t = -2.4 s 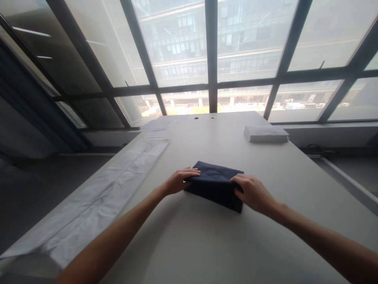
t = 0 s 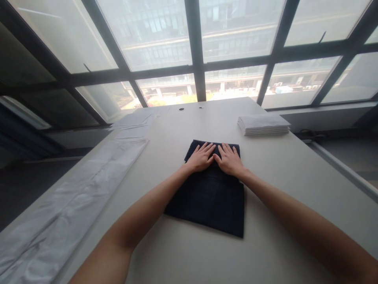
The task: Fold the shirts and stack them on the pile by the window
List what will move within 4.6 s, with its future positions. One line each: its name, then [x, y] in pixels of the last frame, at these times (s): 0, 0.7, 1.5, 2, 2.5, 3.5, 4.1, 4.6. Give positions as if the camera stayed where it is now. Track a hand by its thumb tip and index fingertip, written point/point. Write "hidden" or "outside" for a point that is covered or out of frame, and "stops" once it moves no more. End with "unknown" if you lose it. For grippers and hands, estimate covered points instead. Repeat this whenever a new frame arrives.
navy blue shirt: [210, 186] [210, 185] [208, 181] [206, 198] [205, 198] [209, 196] [207, 202] [206, 199]
left hand: [216, 156]/[218, 146] [196, 150]/[191, 149] [191, 151]/[193, 144] [179, 194]/[185, 188] [173, 195]/[182, 193] [198, 181]/[193, 167] [169, 199]/[171, 200] [177, 196]/[177, 194]
right hand: [214, 155]/[217, 146] [236, 148]/[238, 148] [232, 154]/[230, 144] [238, 199]/[227, 198] [248, 214]/[225, 214] [222, 177]/[224, 165] [251, 214]/[250, 208] [232, 218]/[229, 203]

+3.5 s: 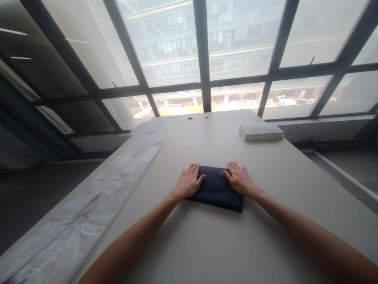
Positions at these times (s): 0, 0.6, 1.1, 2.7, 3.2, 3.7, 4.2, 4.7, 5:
navy blue shirt: [214, 188] [212, 187] [212, 186] [263, 121] [259, 126] [263, 128] stops
left hand: [205, 175]/[201, 164] [185, 183]/[184, 186] [190, 181]/[189, 182] [246, 125]/[250, 120] [254, 120]/[254, 115] [238, 126]/[234, 124] [209, 169]/[207, 161] [215, 181]/[212, 171] [216, 182]/[213, 172]
right hand: [225, 172]/[227, 164] [246, 194]/[245, 192] [232, 197]/[230, 190] unknown

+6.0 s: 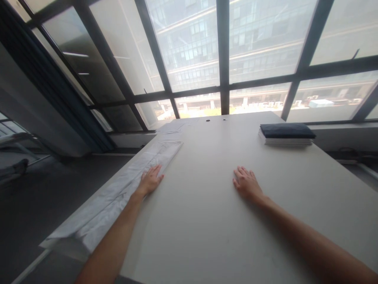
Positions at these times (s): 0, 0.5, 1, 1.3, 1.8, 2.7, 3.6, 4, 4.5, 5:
white long-sleeved shirt: [136, 179] [136, 179] [137, 177] [138, 176] [187, 180] [204, 183] [224, 184] stops
left hand: [161, 174]/[161, 166] [160, 174]/[161, 166] [158, 171]/[160, 167] [152, 163]/[154, 160] [211, 184]/[211, 171] [203, 184]/[207, 172] [224, 183]/[224, 172] [224, 182]/[224, 172] [224, 187]/[223, 173] [225, 186]/[226, 173]
right hand: [235, 179]/[234, 170] [235, 179]/[234, 171] [235, 179]/[234, 171] [235, 179]/[234, 171] [236, 176]/[235, 167] [224, 184]/[220, 184] [240, 175]/[238, 175] [240, 175]/[238, 175] [241, 176]/[238, 175] [227, 181]/[226, 175]

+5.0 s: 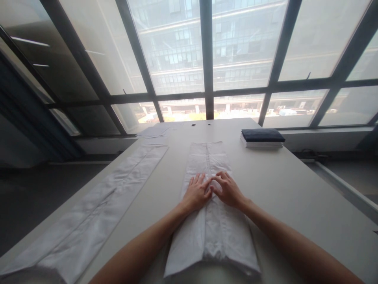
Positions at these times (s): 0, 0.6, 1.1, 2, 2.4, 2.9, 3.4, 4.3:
right hand: [213, 185]/[212, 179] [229, 176]/[226, 170] [260, 184]/[259, 178] [222, 181]/[221, 171] stops

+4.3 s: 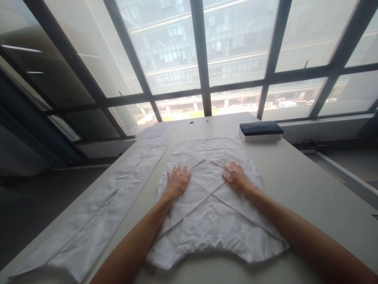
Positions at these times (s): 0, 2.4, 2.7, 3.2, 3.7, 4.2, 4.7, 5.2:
left hand: [189, 174]/[186, 166] [196, 169]/[197, 162] [221, 186]/[229, 172] [212, 185]/[216, 186] [192, 183]/[196, 184] [183, 187]/[186, 180] [151, 188]/[156, 180] [153, 203]/[153, 189]
right hand: [223, 175]/[224, 166] [221, 175]/[218, 170] [223, 166]/[222, 156] [246, 161]/[249, 152] [337, 156]/[327, 150] [268, 172]/[270, 164] [293, 179]/[289, 169] [268, 179]/[268, 169]

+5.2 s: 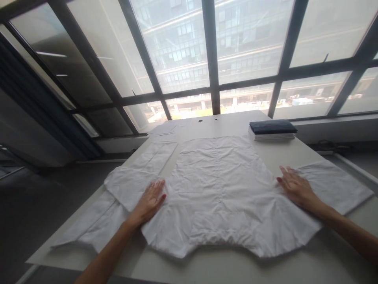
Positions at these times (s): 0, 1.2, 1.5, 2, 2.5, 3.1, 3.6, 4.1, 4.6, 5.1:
white long-sleeved shirt: [219, 186] [219, 165] [219, 165] [221, 166] [219, 167] stops
left hand: [165, 195]/[164, 182] [200, 173]/[201, 168] [206, 189]/[204, 188] [207, 218]/[214, 203] [226, 185]/[228, 175] [228, 192]/[231, 178] [227, 191]/[231, 180] [228, 193]/[232, 181] [231, 195]/[235, 183] [231, 195]/[234, 183]
right hand: [278, 179]/[279, 168] [244, 169]/[243, 166] [241, 187]/[238, 180] [255, 217]/[244, 207] [232, 181]/[225, 172] [231, 185]/[225, 174] [284, 163]/[289, 161] [290, 156]/[290, 151] [249, 166]/[233, 166] [258, 166]/[254, 156]

